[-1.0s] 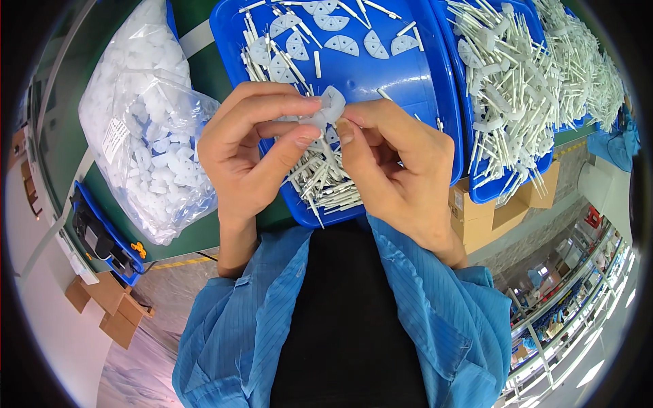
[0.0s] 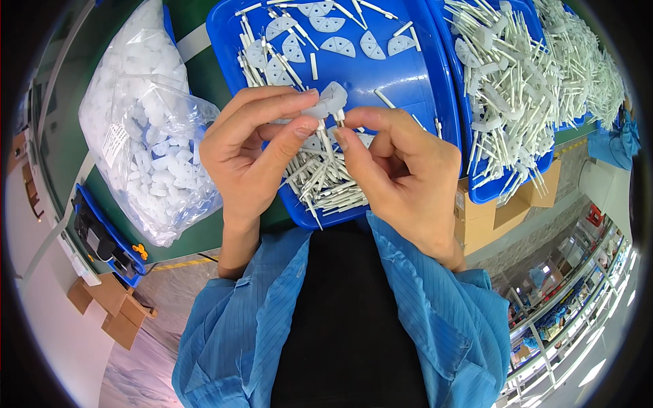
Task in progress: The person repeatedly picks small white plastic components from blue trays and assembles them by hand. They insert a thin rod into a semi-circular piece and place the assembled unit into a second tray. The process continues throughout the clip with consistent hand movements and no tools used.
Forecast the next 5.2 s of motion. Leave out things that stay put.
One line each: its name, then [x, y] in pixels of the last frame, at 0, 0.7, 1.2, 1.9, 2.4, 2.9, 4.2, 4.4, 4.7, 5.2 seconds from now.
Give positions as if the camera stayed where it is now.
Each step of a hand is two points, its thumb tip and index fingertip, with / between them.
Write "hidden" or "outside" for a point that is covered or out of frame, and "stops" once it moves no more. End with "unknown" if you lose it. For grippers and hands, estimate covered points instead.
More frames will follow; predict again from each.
white semi-circular piece with inserted rods: [326, 104] [330, 110] [323, 113] [315, 120] [333, 119] [325, 116] [327, 118] [307, 118] [301, 112] [543, 73]
left hand: [308, 125]/[303, 95] [314, 130]/[309, 103] [296, 128]/[296, 103] [287, 137]/[288, 105] [310, 136]/[299, 105] [319, 129]/[306, 102] [318, 128]/[304, 107] [302, 136]/[286, 106] [281, 122]/[269, 81] [249, 115]/[252, 91]
right hand: [342, 142]/[347, 123] [348, 140]/[356, 132] [343, 145]/[346, 133] [335, 166]/[340, 147] [348, 161]/[349, 147] [344, 154]/[353, 124] [342, 148]/[355, 128] [329, 165]/[339, 142] [330, 148]/[349, 130] [539, 113]/[553, 118]

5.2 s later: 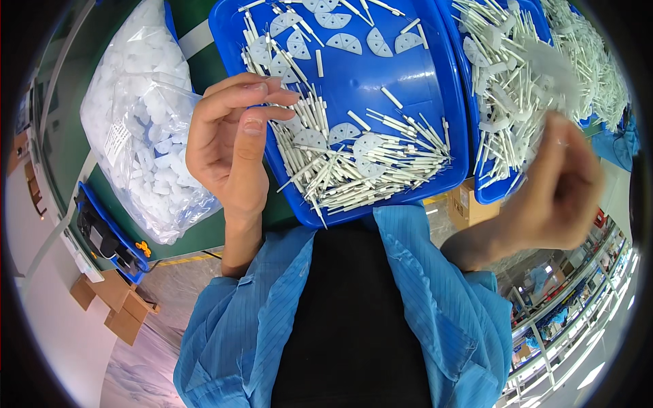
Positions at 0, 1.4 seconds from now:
white semi-circular plastic piece: [343, 133] [339, 120]
left hand: [251, 117]/[252, 92] [327, 110]/[329, 88]
right hand: [546, 114]/[561, 119] [379, 115]/[392, 103]

